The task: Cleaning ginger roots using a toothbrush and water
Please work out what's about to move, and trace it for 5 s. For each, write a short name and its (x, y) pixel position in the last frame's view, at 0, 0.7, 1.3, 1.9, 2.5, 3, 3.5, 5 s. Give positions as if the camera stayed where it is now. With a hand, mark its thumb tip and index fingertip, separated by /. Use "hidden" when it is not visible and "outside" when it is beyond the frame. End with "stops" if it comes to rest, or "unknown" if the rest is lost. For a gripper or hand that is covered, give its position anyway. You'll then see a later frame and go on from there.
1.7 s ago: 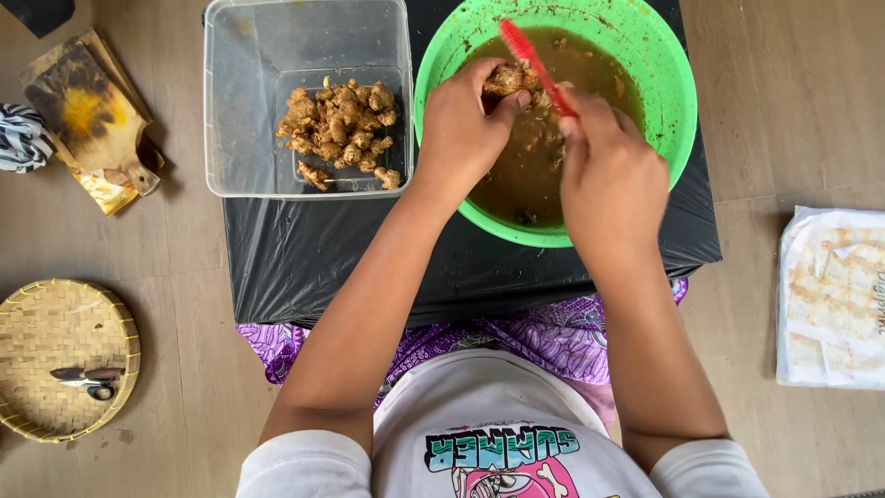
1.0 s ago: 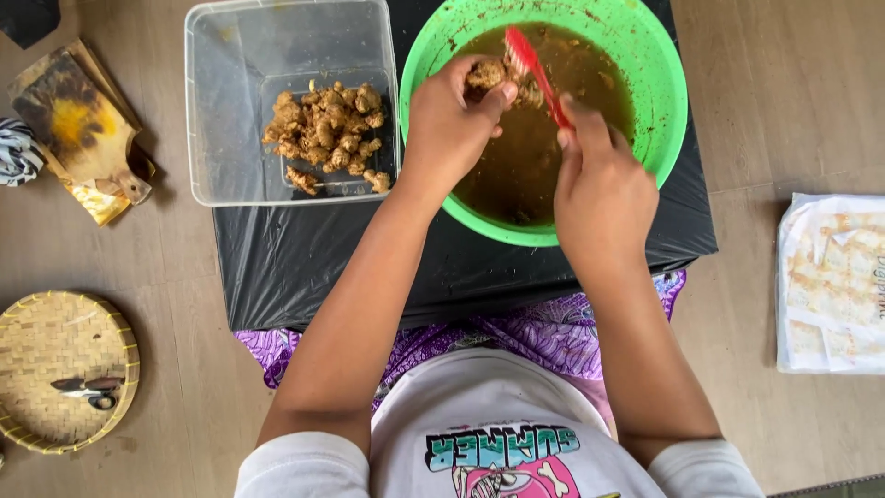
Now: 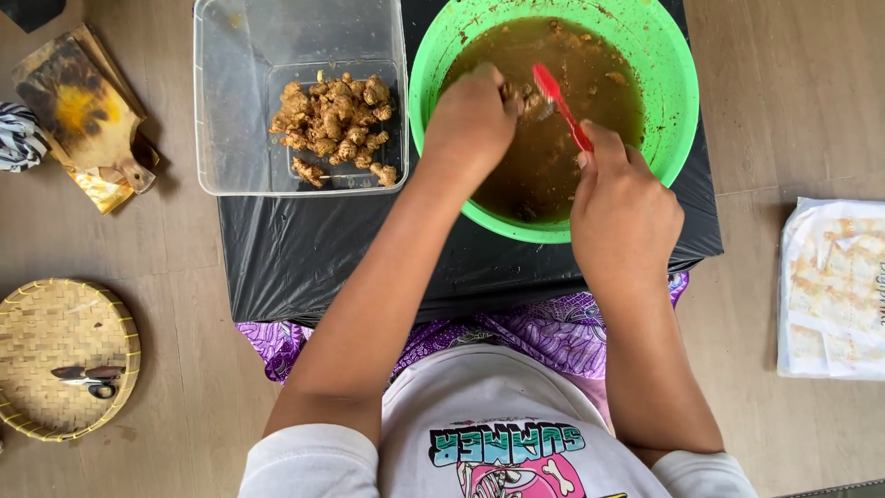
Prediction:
red toothbrush: (564, 109) (595, 121) (597, 95) (547, 77) (586, 50) (565, 57) (540, 84) (534, 68)
knobby ginger root: (523, 100) (519, 94) (525, 59) (515, 49) (528, 62) (515, 52) (510, 58) (502, 62)
left hand: (511, 102)/(495, 98) (485, 129)/(511, 87) (517, 85)/(523, 71) (509, 58)/(521, 56) (511, 74)/(527, 62) (505, 66)/(517, 45) (495, 54)/(516, 19) (490, 38)/(533, 23)
right hand: (598, 167)/(596, 129) (635, 154)/(628, 137) (630, 154)/(625, 115) (588, 139)/(585, 99) (618, 110)/(614, 66) (599, 114)/(592, 76) (584, 137)/(573, 103) (575, 135)/(568, 90)

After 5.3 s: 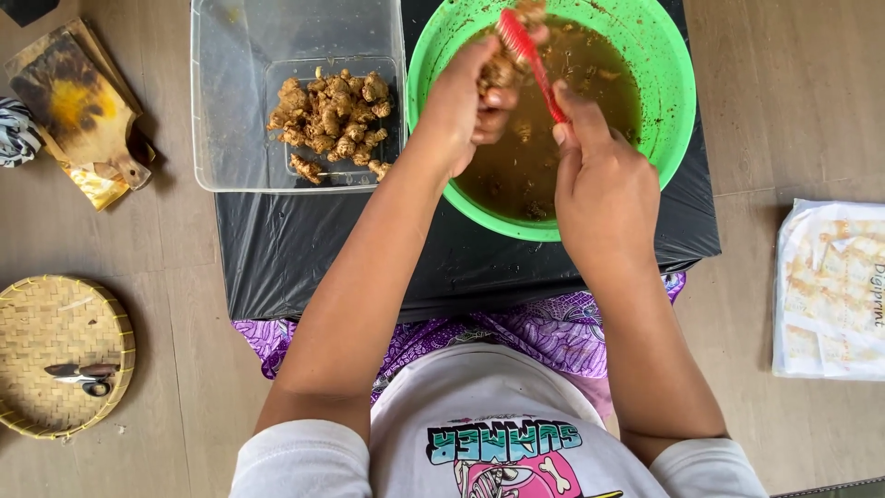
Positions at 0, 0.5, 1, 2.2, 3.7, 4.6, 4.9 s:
red toothbrush: (536, 68) (545, 59) (561, 44) (550, 64) (557, 85) (597, 96) (576, 113)
knobby ginger root: (503, 62) (509, 55) (508, 57) (515, 66) (536, 77) (526, 82) (526, 96)
left hand: (490, 29)/(545, 35) (483, 41)/(507, 73) (488, 42)/(538, 40) (506, 67)/(513, 78) (521, 79)/(527, 72) (513, 99)/(505, 84) (490, 130)/(493, 103)
right hand: (574, 141)/(567, 91) (575, 125)/(574, 80) (594, 114)/(591, 65) (586, 114)/(576, 83) (589, 136)/(580, 99) (631, 143)/(628, 109) (606, 134)/(599, 120)

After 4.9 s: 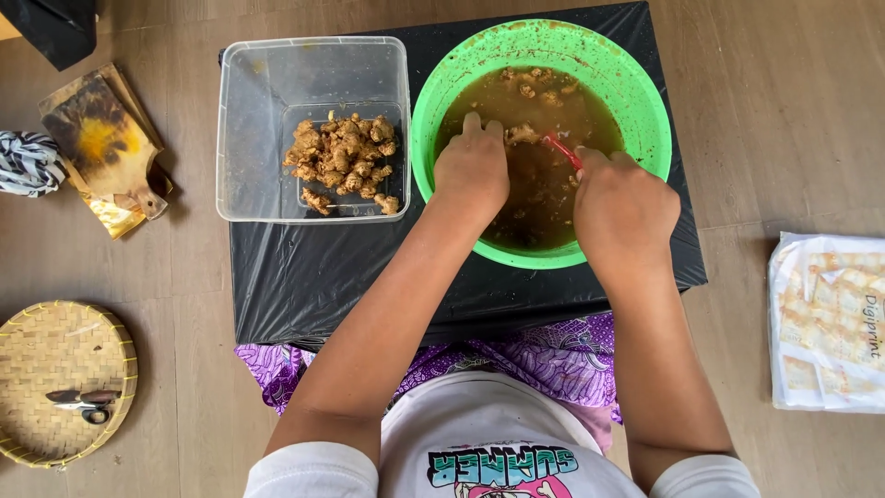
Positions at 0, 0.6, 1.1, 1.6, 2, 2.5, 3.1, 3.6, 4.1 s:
red toothbrush: (564, 152) (594, 122) (569, 102) (572, 118) (576, 107) (544, 131) (541, 113) (559, 112) (534, 138)
knobby ginger root: (519, 136) (511, 106) (523, 114) (515, 111) (518, 106) (511, 106) (516, 113) (508, 99) (502, 120)
left hand: (486, 166)/(489, 142) (527, 120)/(517, 83) (523, 143)/(528, 90) (517, 132)/(518, 86) (515, 132)/(514, 81) (515, 125)/(516, 94) (519, 129)/(519, 101) (505, 114)/(507, 103) (484, 93)/(504, 95)
right hand: (593, 171)/(586, 158) (627, 173)/(619, 134) (603, 156)/(595, 114) (601, 178)/(595, 137) (605, 163)/(602, 125) (568, 178)/(557, 143) (560, 163)/(559, 127) (577, 164)/(577, 127) (553, 186)/(551, 147)

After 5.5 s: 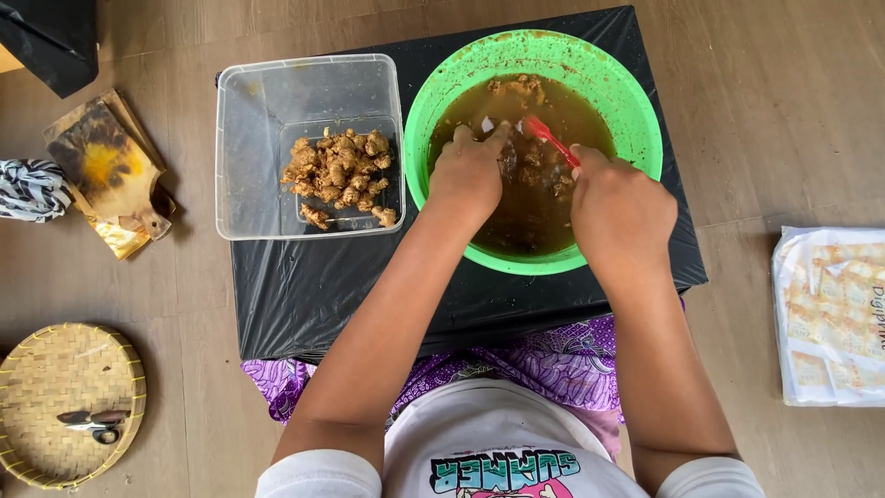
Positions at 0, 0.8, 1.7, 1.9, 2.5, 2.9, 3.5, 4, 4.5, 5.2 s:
red toothbrush: (555, 144) (530, 133) (535, 133) (524, 123) (543, 106) (554, 116) (562, 115) (556, 161) (573, 136) (552, 124)
knobby ginger root: (507, 152) (500, 119) (496, 126) (499, 123) (503, 115) (502, 113) (508, 118) (516, 145) (514, 129) (511, 122)
left hand: (489, 161)/(500, 129) (499, 128)/(500, 104) (499, 133)/(499, 107) (500, 129)/(501, 107) (494, 127)/(496, 99) (491, 128)/(499, 98) (500, 137)/(510, 107) (499, 155)/(509, 139) (500, 139)/(509, 108) (514, 138)/(517, 104)
right hand: (584, 176)/(576, 155) (563, 177)/(548, 143) (567, 179)/(555, 145) (555, 165)/(545, 132) (571, 151)/(561, 115) (582, 161)/(573, 127) (587, 161)/(581, 126) (588, 184)/(579, 174) (605, 182)/(598, 151) (584, 169)/(574, 131)

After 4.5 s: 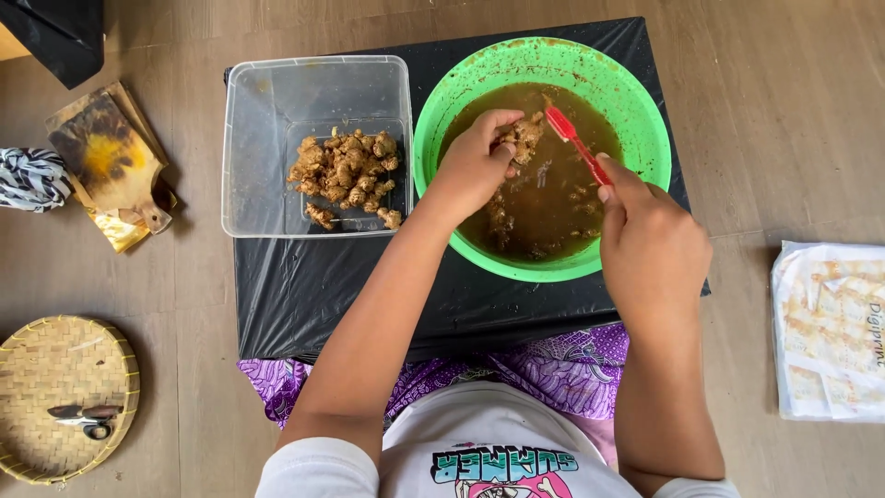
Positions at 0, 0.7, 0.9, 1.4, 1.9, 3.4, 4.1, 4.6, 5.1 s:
red toothbrush: (581, 148) (561, 135) (553, 147) (538, 145) (541, 135) (561, 113) (550, 149) (531, 150) (535, 150)
knobby ginger root: (521, 138) (520, 132) (512, 126) (515, 128) (511, 128) (502, 139) (497, 130) stops
left hand: (508, 148)/(517, 118) (522, 148)/(525, 115) (513, 144)/(520, 110) (521, 143)/(529, 108) (515, 134)/(524, 119) (514, 116)/(536, 116) (473, 94)/(513, 112) (472, 97)/(491, 129) (473, 98)/(497, 123)
right hand: (611, 194)/(604, 163) (590, 180)/(581, 143) (587, 191)/(574, 155) (574, 179)/(560, 155) (579, 170)/(563, 143) (589, 159)/(579, 126) (584, 196)/(578, 159) (578, 194)/(561, 155) (578, 189)/(566, 153)

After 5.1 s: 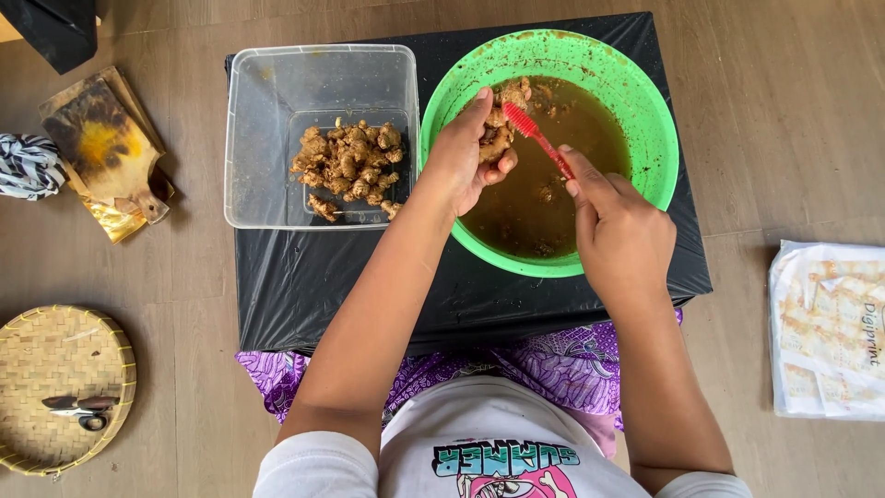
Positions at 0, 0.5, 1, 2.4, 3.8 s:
red toothbrush: (543, 144) (541, 152) (545, 147) (561, 127) (557, 102)
knobby ginger root: (503, 120) (501, 116) (504, 118) (506, 121) (520, 112)
left hand: (482, 90)/(505, 116) (483, 92)/(510, 96) (486, 96)/(511, 97) (488, 101)/(512, 104) (510, 115)/(521, 97)
right hand: (585, 185)/(575, 148) (583, 198)/(572, 160) (585, 191)/(577, 156) (598, 184)/(593, 133) (590, 161)/(585, 117)

